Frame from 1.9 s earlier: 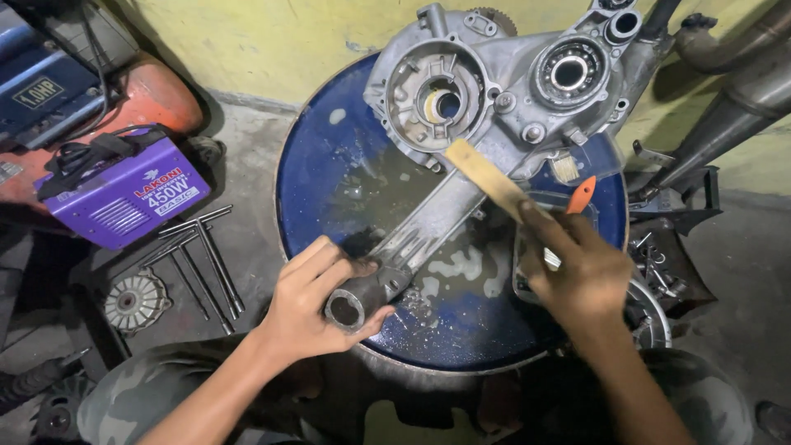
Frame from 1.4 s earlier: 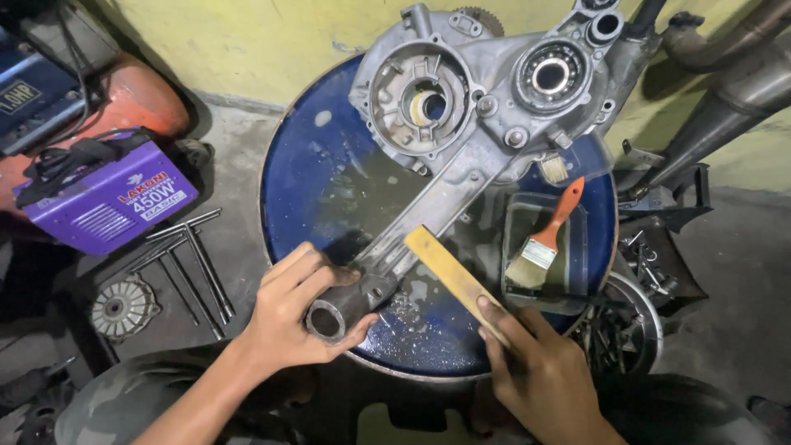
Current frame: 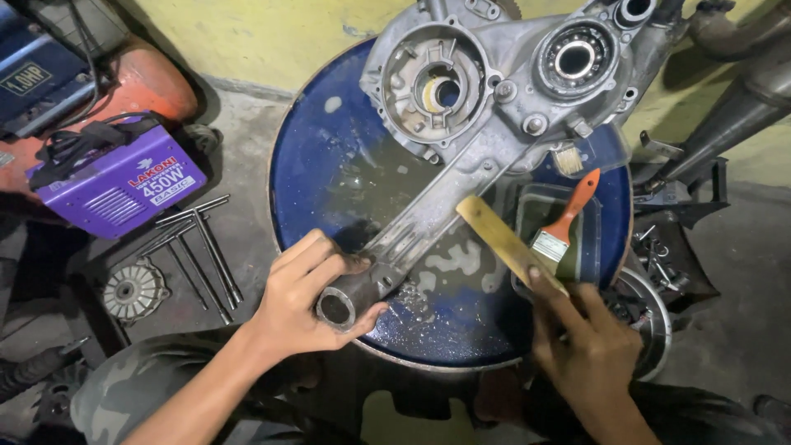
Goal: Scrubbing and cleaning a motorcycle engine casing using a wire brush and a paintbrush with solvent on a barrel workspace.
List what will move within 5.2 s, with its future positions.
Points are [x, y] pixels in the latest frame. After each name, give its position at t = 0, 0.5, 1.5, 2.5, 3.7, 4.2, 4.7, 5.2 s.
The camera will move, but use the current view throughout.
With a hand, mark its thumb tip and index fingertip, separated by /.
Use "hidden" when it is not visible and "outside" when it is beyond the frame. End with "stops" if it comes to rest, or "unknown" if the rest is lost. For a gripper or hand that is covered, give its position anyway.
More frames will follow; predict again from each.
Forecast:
wire brush with yellow wooden handle: [509, 248] [509, 244] [464, 296] [487, 267] [510, 249] [469, 264] [452, 272] [446, 280]
right hand: [536, 304]/[531, 275] [539, 295]/[531, 271] [509, 342]/[502, 315] [513, 339]/[506, 318] [560, 311]/[536, 259] [514, 315]/[499, 263] [502, 317]/[487, 274] [494, 328]/[474, 290]

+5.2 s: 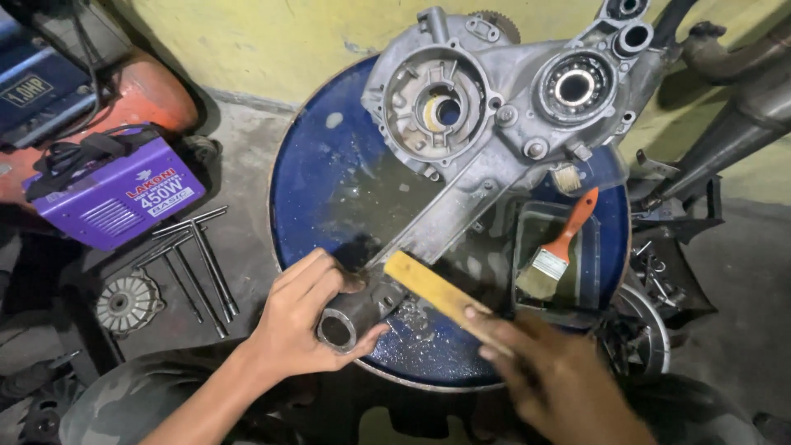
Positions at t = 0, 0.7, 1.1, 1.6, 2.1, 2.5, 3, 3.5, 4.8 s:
wire brush with yellow wooden handle: [447, 299] [451, 297] [459, 286] [456, 301] [464, 288] [466, 274] [474, 255] [457, 263] [464, 244]
left hand: [387, 327]/[349, 293] [387, 328]/[352, 294] [387, 329]/[352, 293] [386, 330]/[354, 293] [360, 363]/[372, 281] [368, 353]/[368, 288] [391, 265]/[378, 258] [347, 258]/[354, 267] [351, 274]/[351, 271]
right hand: [495, 349]/[475, 310] [498, 344]/[478, 302] [506, 332]/[491, 290] [501, 341]/[479, 302] [501, 332]/[482, 292] [516, 319]/[483, 275] [507, 317]/[488, 276] [499, 304]/[470, 268] [499, 287]/[474, 251]

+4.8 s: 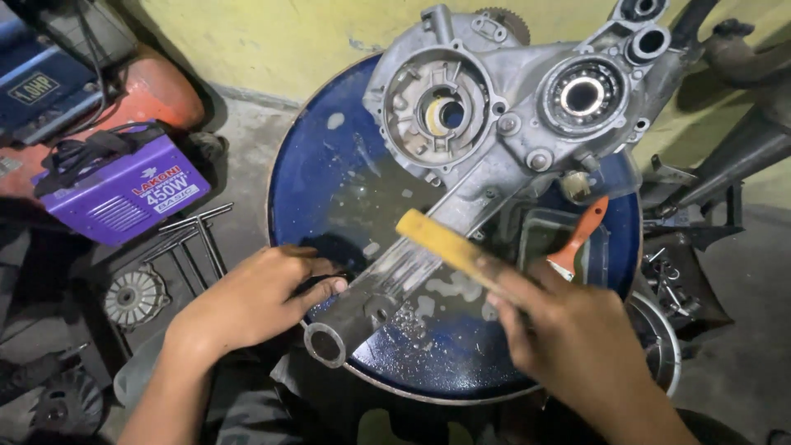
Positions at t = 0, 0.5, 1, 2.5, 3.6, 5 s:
wire brush with yellow wooden handle: [461, 256] [454, 261] [444, 274] [444, 285] [461, 270] [450, 278]
left hand: [343, 282]/[346, 277] [344, 277]/[305, 293] [347, 268]/[361, 235] [374, 250]/[390, 253] [389, 266]/[413, 220] [386, 268]/[412, 234]
right hand: [495, 303]/[471, 263] [493, 309]/[465, 267] [488, 311]/[464, 265] [473, 317]/[452, 282] [501, 320]/[479, 273] [494, 327]/[467, 277]

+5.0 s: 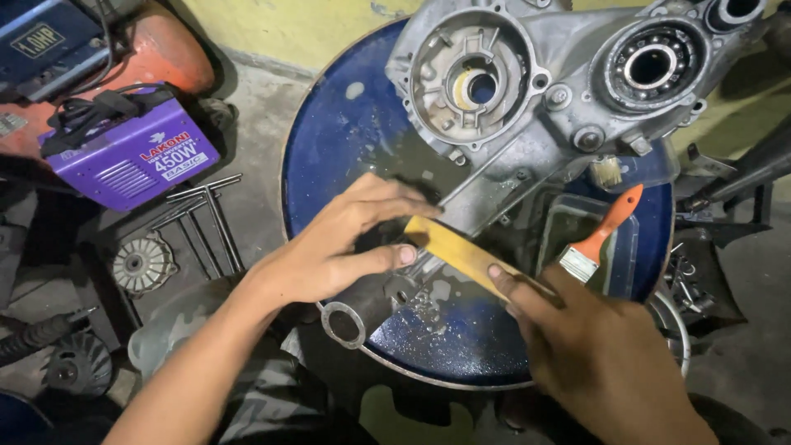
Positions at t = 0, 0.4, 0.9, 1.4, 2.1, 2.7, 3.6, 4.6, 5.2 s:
wire brush with yellow wooden handle: [476, 263] [478, 277] [491, 254] [463, 276] [481, 260] [530, 244] [496, 273] [518, 243] [525, 236]
left hand: [415, 250]/[441, 215] [415, 245]/[431, 242] [425, 239]/[455, 215] [415, 256]/[436, 241] [376, 228]/[380, 203] [400, 253]/[400, 241] [410, 304]/[367, 286] [394, 361]/[381, 249] [395, 356]/[390, 248]
right hand: [521, 317]/[495, 264] [503, 310]/[478, 275] [532, 303]/[507, 258] [502, 313]/[477, 277] [525, 315]/[507, 275] [564, 299]/[542, 253] [547, 330]/[522, 290] [553, 314]/[543, 258] [553, 298]/[552, 262]

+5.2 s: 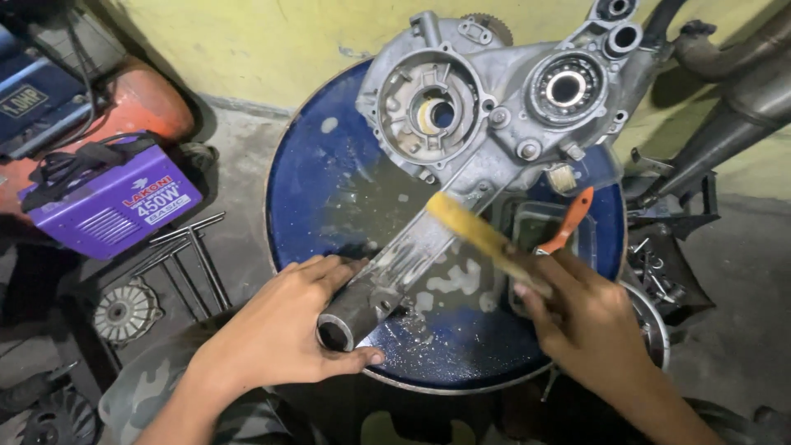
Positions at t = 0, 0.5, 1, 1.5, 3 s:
wire brush with yellow wooden handle: [488, 241] [440, 294] [485, 231] [436, 291] [432, 293]
left hand: [380, 363]/[368, 264] [380, 363]/[363, 281] [377, 363]/[366, 270] [381, 357]/[365, 271] [367, 366]/[400, 247]
right hand: [519, 294]/[514, 262] [474, 334]/[451, 304] [522, 282]/[506, 243] [464, 334]/[446, 292] [456, 335]/[440, 302]

